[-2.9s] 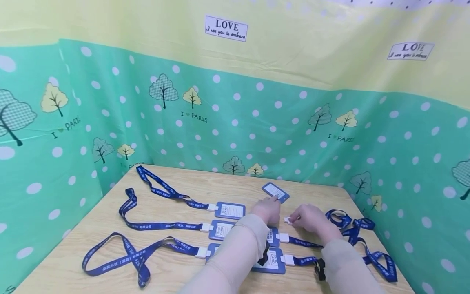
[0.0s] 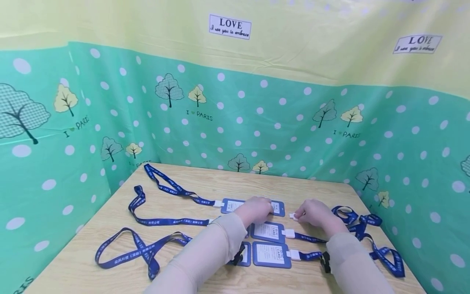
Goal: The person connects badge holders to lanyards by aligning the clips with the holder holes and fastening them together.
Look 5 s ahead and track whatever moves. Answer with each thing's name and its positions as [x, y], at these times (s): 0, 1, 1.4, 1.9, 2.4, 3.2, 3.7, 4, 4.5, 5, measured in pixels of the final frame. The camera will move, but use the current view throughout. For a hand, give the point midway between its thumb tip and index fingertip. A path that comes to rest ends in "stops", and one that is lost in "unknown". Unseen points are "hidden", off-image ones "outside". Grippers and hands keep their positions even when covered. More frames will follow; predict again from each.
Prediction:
left hand: [270, 218] [258, 212] [256, 217] [254, 220] stops

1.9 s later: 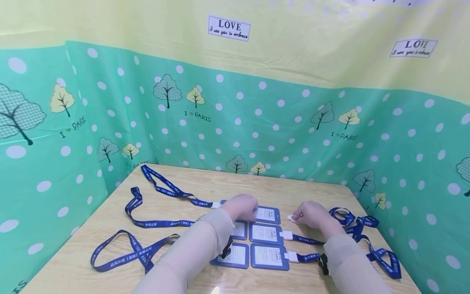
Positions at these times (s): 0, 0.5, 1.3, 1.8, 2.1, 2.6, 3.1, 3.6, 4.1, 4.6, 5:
right hand: [293, 223] [293, 223] [292, 223] [291, 224] [291, 224] [290, 224] [287, 223] [282, 221] stops

